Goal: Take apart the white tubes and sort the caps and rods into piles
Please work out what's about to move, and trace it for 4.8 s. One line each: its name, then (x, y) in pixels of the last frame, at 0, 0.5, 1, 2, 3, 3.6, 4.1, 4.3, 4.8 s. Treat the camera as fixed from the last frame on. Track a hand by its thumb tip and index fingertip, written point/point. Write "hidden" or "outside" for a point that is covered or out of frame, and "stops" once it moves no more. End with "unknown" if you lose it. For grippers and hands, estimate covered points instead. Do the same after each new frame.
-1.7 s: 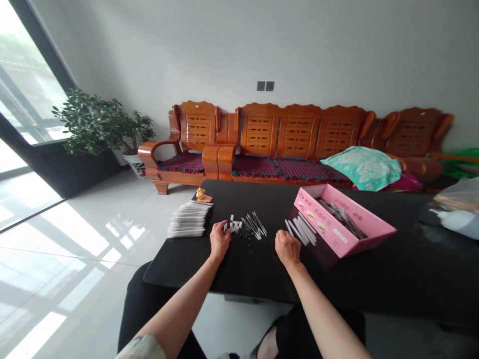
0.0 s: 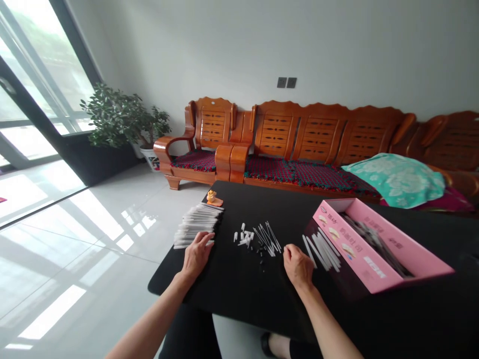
white tube: (193, 245) (190, 253) (209, 251) (243, 232) stops
left hand: (210, 242)/(214, 234) (211, 250)/(215, 249) (224, 252)/(228, 253) (253, 241)/(260, 239) (241, 227)/(244, 231) stops
right hand: (287, 248)/(285, 250) (283, 245)/(280, 247) (282, 245)/(280, 248) (260, 242)/(257, 241) stops

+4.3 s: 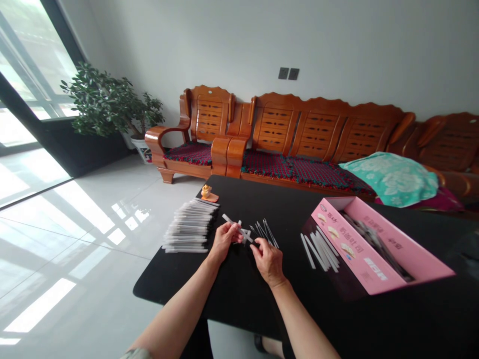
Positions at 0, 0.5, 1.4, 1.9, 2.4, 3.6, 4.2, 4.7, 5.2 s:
white tube: (238, 228) (238, 229) (238, 229) (232, 225) (235, 226) (240, 231) (249, 243) (255, 253) (250, 247)
thin rod: hidden hidden hidden hidden (251, 241) (271, 239) hidden hidden hidden
left hand: (238, 224)/(240, 229) (238, 224)/(241, 228) (238, 225)/(240, 229) (233, 222)/(235, 226) (235, 223)/(237, 227) (241, 229)/(243, 229) (244, 232)/(248, 231) (250, 238)/(254, 243) (244, 231)/(248, 239)
right hand: (255, 244)/(254, 242) (255, 244)/(253, 243) (254, 245)/(253, 241) (255, 246)/(255, 246) (256, 245)/(253, 245) (276, 242)/(275, 240) (253, 249)/(250, 249) (256, 248)/(246, 254) (247, 243)/(245, 252)

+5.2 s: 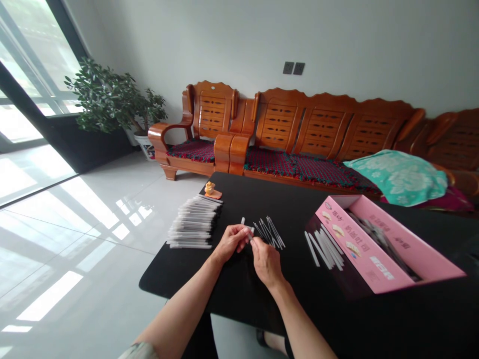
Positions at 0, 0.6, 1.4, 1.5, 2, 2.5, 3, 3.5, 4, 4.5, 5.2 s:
white tube: (254, 244) (253, 247) (280, 245) (295, 245) (314, 246) hidden hidden hidden hidden hidden hidden
white tube: (190, 246) (190, 246) (190, 246) (190, 246) (190, 246) (190, 246) (191, 246) (200, 248) (252, 228) (256, 227) (247, 228)
left hand: (249, 228)/(253, 236) (247, 226)/(251, 235) (240, 222)/(242, 227) (240, 223)/(240, 224) (241, 228)/(242, 223) (237, 228)/(239, 231) (209, 248)/(215, 245) (219, 247)/(225, 245) (261, 242)/(270, 241) (249, 228)/(248, 227) (249, 226)/(251, 230)
right hand: (252, 240)/(249, 249) (251, 240)/(247, 250) (279, 243)/(278, 241) (293, 244)/(292, 242) (311, 241)/(307, 238) (279, 242)/(277, 240) (280, 242)/(277, 241) (280, 242)/(277, 241) (269, 246)/(265, 245) (270, 245)/(268, 240) (263, 247)/(261, 245)

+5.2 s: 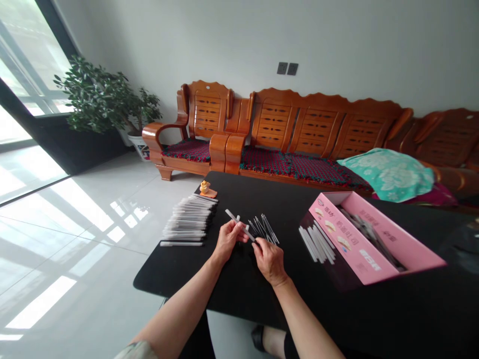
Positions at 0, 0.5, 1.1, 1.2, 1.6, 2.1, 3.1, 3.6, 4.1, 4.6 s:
white tube: (240, 225) (240, 226) (240, 226) (240, 226) (240, 226) (239, 226) (223, 219) (237, 223) (247, 240) (248, 245)
thin rod: hidden hidden hidden hidden hidden hidden (253, 235) (269, 231) hidden hidden
left hand: (243, 223)/(245, 227) (243, 223)/(245, 227) (243, 223)/(245, 227) (243, 223)/(245, 227) (243, 223)/(245, 228) (242, 222)/(243, 228) (224, 216)/(227, 219) (238, 223)/(241, 223) (238, 224)/(244, 223) (239, 224)/(246, 230)
right hand: (256, 244)/(254, 242) (257, 243)/(255, 241) (255, 243)/(256, 240) (257, 242)/(255, 241) (256, 243)/(256, 241) (258, 242)/(257, 244) (265, 240)/(262, 242) (273, 238)/(272, 237) (249, 242)/(248, 252) (248, 239)/(243, 251)

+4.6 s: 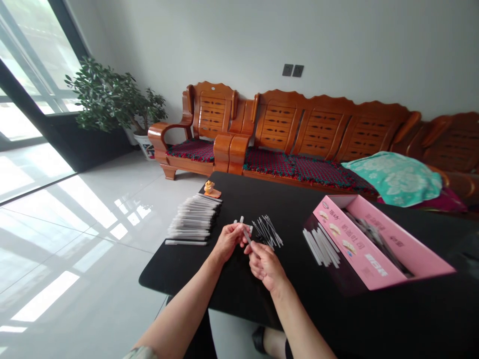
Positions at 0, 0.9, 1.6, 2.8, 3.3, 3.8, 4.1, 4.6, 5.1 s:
white tube: (253, 246) (249, 242) (249, 245) (310, 244) (313, 243) hidden hidden hidden hidden
white tube: (186, 242) (186, 242) (186, 242) (186, 242) (186, 242) (186, 244) (190, 250) (239, 227) (245, 224)
left hand: (244, 225)/(250, 231) (240, 222)/(246, 229) (241, 223)/(247, 230) (237, 228)/(237, 224) (232, 231)/(235, 227) (198, 245)/(201, 243) (205, 246)/(210, 247) (249, 232)/(255, 232) (244, 225)/(245, 230)
right hand: (253, 240)/(247, 252) (248, 239)/(240, 247) (249, 238)/(239, 248) (310, 244)/(308, 244) (305, 239)/(305, 243) (306, 239)/(306, 242) (307, 239)/(305, 242) (261, 240)/(257, 234) (261, 242)/(258, 238)

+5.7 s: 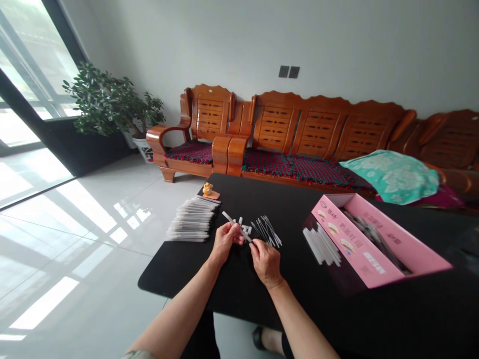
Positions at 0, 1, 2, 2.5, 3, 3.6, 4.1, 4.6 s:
white tube: (237, 226) (237, 227) (237, 228) (229, 223) (230, 224) (229, 222) (240, 229) (245, 240)
thin rod: hidden hidden hidden hidden (248, 239) (297, 238) (300, 238) (300, 241)
right hand: (253, 244)/(251, 242) (252, 244)/(252, 241) (253, 245)/(252, 244) (258, 240)/(258, 242) (255, 244)/(252, 247) (304, 255)/(303, 259) (292, 245)/(292, 247) (250, 245)/(246, 250)

